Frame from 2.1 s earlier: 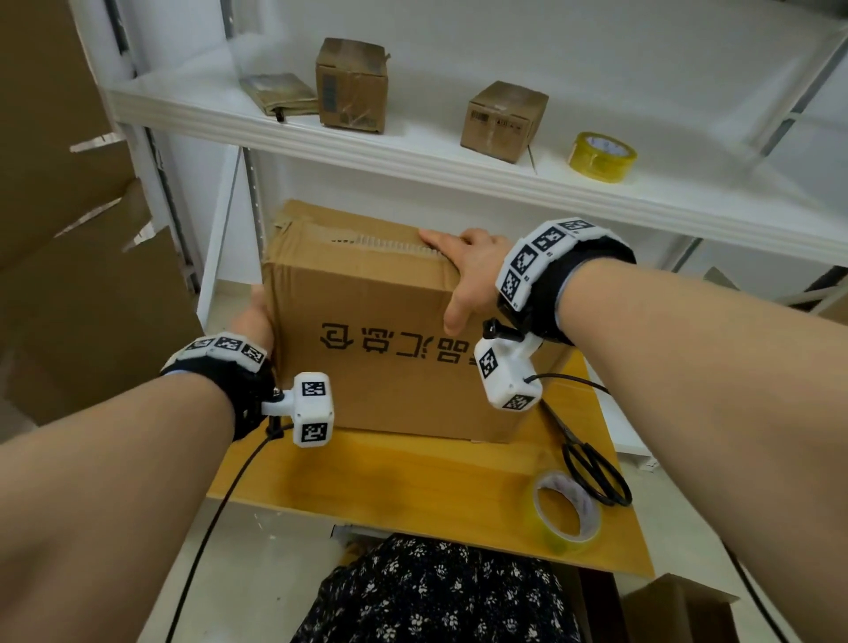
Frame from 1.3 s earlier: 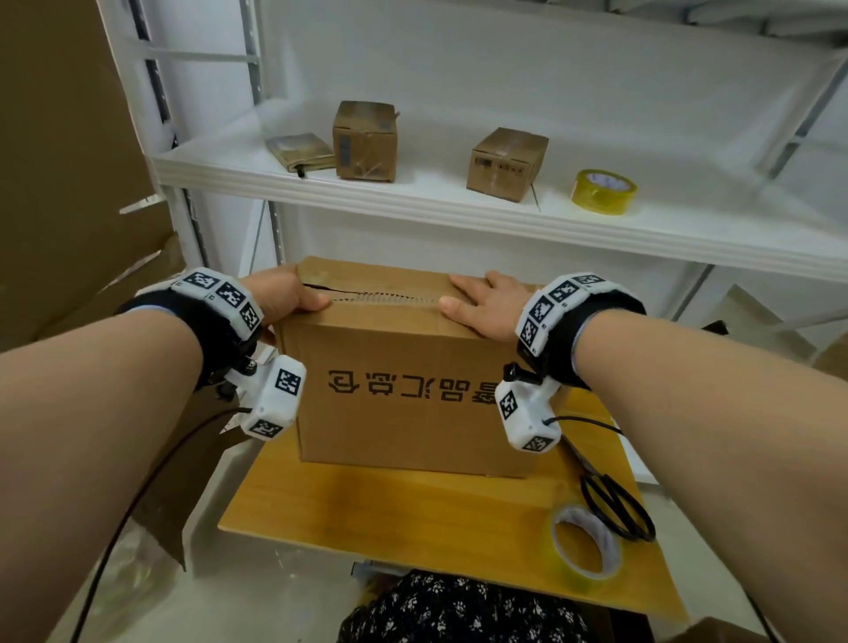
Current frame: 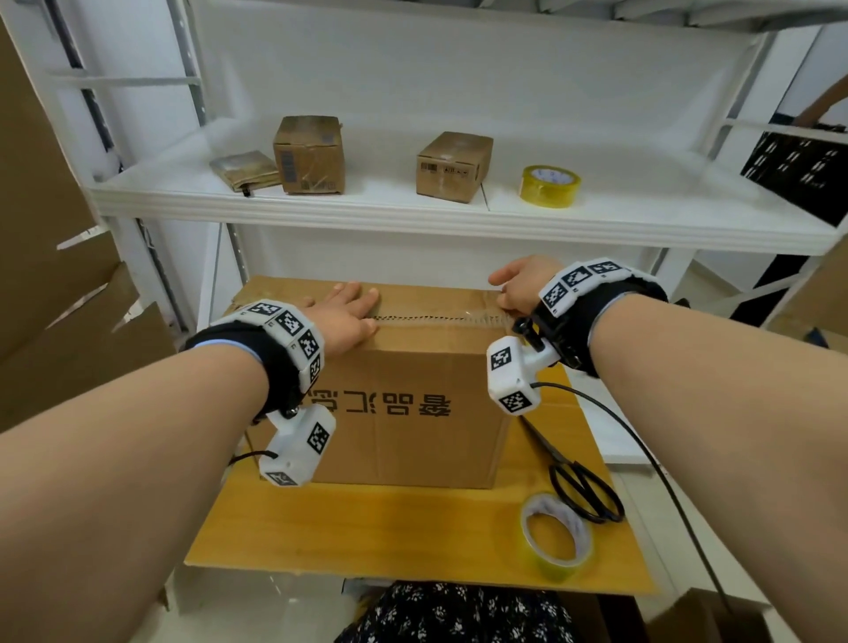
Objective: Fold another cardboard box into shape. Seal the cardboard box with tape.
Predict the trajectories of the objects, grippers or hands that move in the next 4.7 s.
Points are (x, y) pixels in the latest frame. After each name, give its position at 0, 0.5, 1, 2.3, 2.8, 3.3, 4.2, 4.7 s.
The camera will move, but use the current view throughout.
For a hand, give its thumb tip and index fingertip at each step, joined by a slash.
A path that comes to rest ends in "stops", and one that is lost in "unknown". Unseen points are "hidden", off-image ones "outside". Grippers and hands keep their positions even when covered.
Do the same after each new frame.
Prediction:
yellowish clear tape roll: (554, 536) (554, 536) (554, 536) (554, 536) (554, 536) (534, 528) (540, 287) (429, 279)
left hand: (371, 321)/(374, 289) (374, 320)/(386, 307) (416, 308)/(403, 285) (438, 311)/(430, 298) (438, 308)/(430, 294) (440, 309)/(432, 295) (437, 300)/(429, 300) (428, 279)/(431, 287)
right hand: (500, 300)/(491, 284) (475, 308)/(490, 288) (423, 303)/(434, 285) (534, 308)/(531, 310) (538, 486)/(542, 479) (536, 483)/(536, 472) (564, 270)/(559, 261) (458, 266)/(466, 278)

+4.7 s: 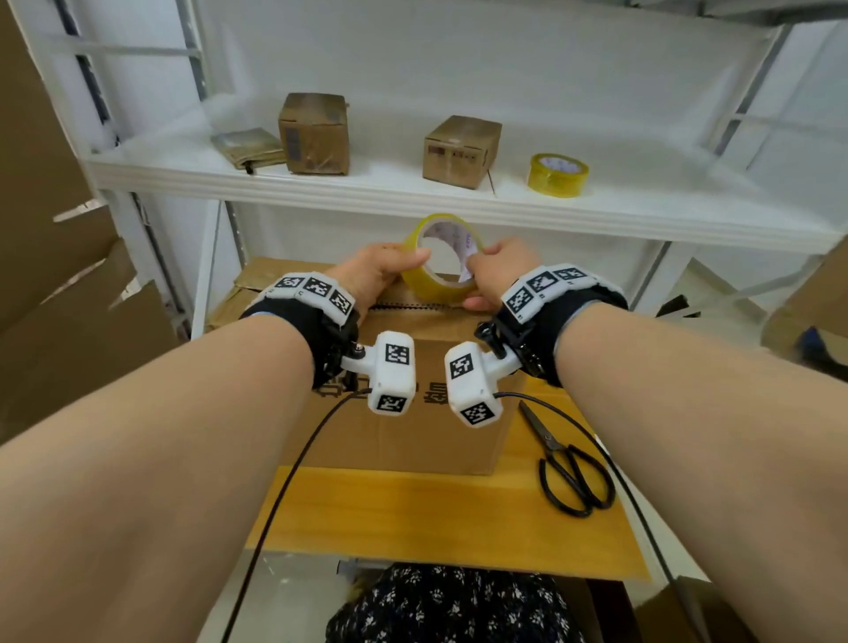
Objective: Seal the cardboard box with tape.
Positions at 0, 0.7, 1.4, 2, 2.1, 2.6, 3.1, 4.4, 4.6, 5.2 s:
yellowish clear tape roll: (443, 259) (460, 242) (413, 259) (412, 266) (412, 266) (409, 267) (409, 270) (421, 263) stops
left hand: (437, 261)/(439, 270) (399, 288)/(416, 255) (394, 243)/(416, 254) (396, 261)/(388, 231) (392, 256)/(385, 230) (368, 246)/(368, 236) (368, 251)/(372, 242) (382, 259)/(383, 246) stops
right hand: (466, 250)/(474, 263) (462, 261)/(453, 259) (434, 245)/(429, 277) (441, 267)/(440, 288) (440, 267)/(441, 287) (433, 260)/(437, 270) (440, 250)/(444, 259) (449, 281)/(443, 240) (452, 282)/(443, 241) (444, 281)/(442, 241)

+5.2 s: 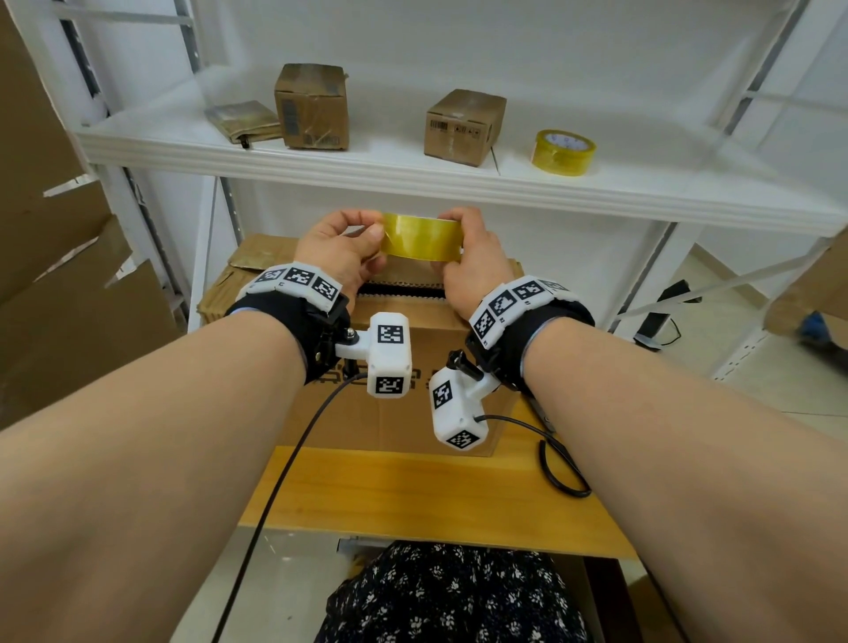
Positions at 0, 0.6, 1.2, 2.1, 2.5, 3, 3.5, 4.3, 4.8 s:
yellowish clear tape roll: (421, 236) (435, 234) (433, 236) (449, 235) (439, 228) (441, 238) (460, 226) (414, 216) (363, 208)
left hand: (380, 233)/(380, 222) (377, 242)/(371, 225) (398, 246)/(395, 231) (393, 224)/(400, 236) (389, 228)/(390, 238) (391, 236)/(382, 243) (371, 218)/(369, 241) (327, 222)/(322, 243) (293, 219)/(283, 234)
right hand: (446, 260)/(444, 217) (466, 266)/(458, 217) (468, 269)/(460, 224) (473, 273)/(470, 218) (466, 246)/(484, 197) (448, 248)/(455, 240) (478, 215)/(466, 241) (418, 187)/(428, 229) (367, 172)/(370, 218)

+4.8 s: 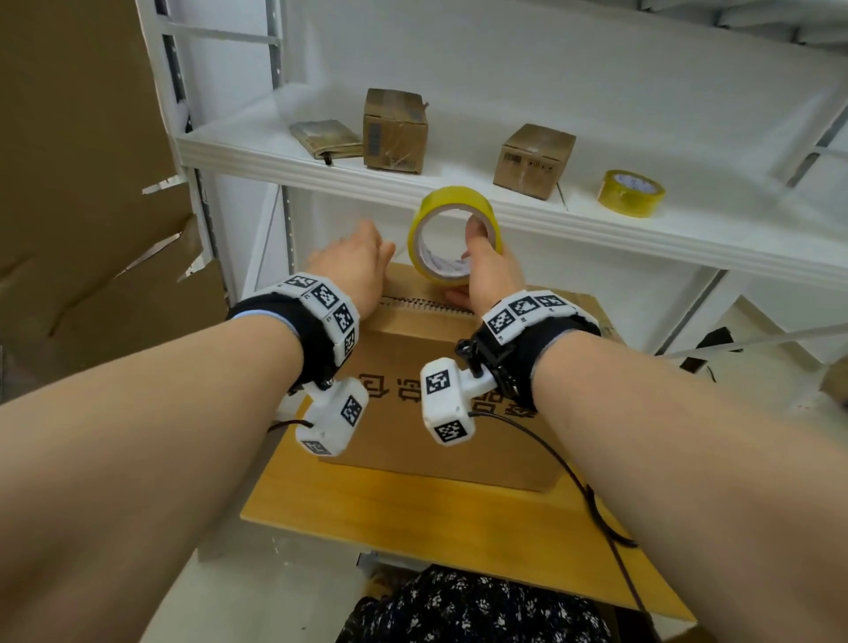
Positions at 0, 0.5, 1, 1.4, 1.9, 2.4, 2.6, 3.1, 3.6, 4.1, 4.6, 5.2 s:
yellowish clear tape roll: (454, 236) (416, 216) (389, 217) (388, 224) (380, 228) (378, 237) (373, 233) (375, 236) (378, 241) (367, 240) stops
left hand: (386, 240)/(373, 253) (358, 222)/(356, 238) (328, 229)/(326, 243) (310, 243)/(320, 260) (302, 260)/(302, 274) (277, 278)/(277, 294) (277, 279)/(274, 293) (261, 295)/(257, 310) (274, 314)/(274, 329) (264, 308)/(263, 320) (268, 314)/(272, 328) (267, 315)/(267, 328)
right hand: (468, 204)/(459, 246) (436, 198)/(427, 231) (397, 227)/(400, 240) (407, 211)/(404, 234) (395, 217)/(400, 240) (390, 214)/(390, 230) (379, 212)/(394, 235) (367, 215)/(388, 252) (376, 224)/(389, 236) (349, 220)/(378, 236) (371, 224)/(389, 241) (366, 219)/(376, 241)

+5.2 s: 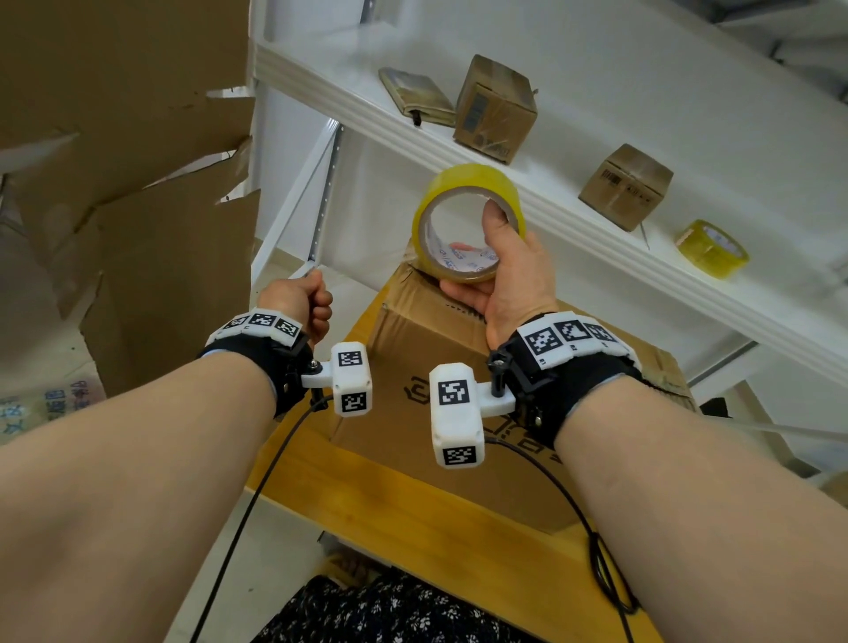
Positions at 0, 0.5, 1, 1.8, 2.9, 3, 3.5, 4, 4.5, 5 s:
yellowish clear tape roll: (468, 224) (475, 219) (462, 223) (463, 225) (463, 225) (458, 222) (439, 206) (466, 205) (494, 232) (513, 265)
left hand: (319, 274)/(319, 290) (308, 268)/(309, 282) (325, 294)/(327, 309) (346, 363)/(325, 357) (452, 331)/(448, 239) (455, 327)/(452, 248) (456, 315)/(473, 270) (463, 313)/(444, 251) (465, 310)/(467, 254) (463, 313)/(466, 247)
right hand: (479, 206)/(475, 232) (495, 209)/(493, 227) (482, 214)/(488, 222) (479, 210)/(486, 222) (485, 208)/(488, 226) (478, 204)/(484, 223) (443, 181)/(467, 206) (463, 176)/(500, 197) (493, 217)/(539, 239) (517, 257)/(543, 261)

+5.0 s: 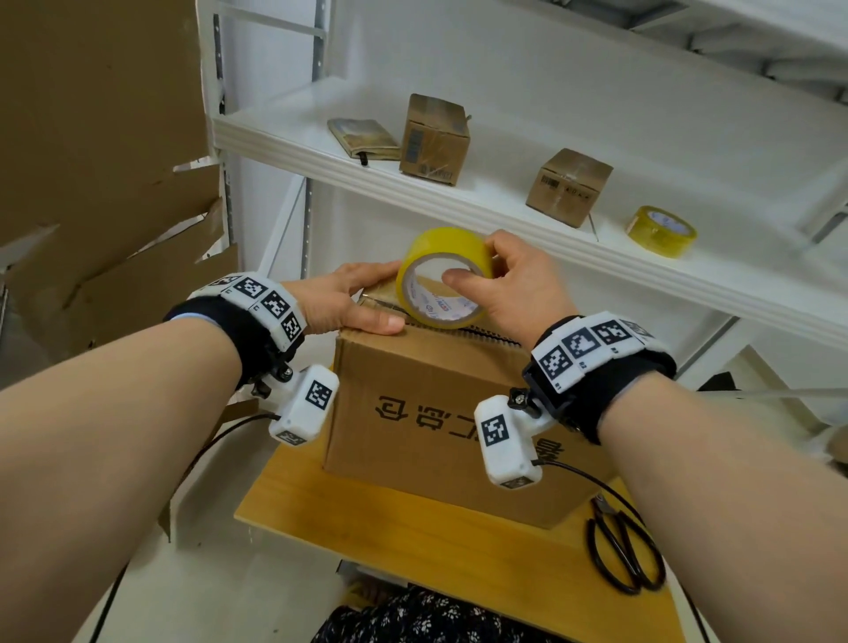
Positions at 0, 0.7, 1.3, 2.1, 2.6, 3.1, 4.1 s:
large brown cardboard box with printed characters: (464, 404) (472, 408) (483, 413) (455, 414) (468, 414) (467, 412) (475, 414)
yellowish clear tape roll: (444, 277) (454, 286) (455, 282) (435, 268) (478, 288) (478, 292) (493, 296)
left hand: (404, 326)/(408, 267) (390, 294)/(400, 270) (415, 376)/(409, 283) (410, 379)/(402, 267) (409, 381)/(393, 263) (426, 387)/(407, 269) (434, 388)/(416, 273)
right hand: (444, 269)/(470, 270) (450, 290)/(481, 279) (455, 304)/(481, 287) (439, 293)/(464, 269) (498, 301)/(508, 279) (501, 302)/(509, 289) (512, 302)/(521, 298)

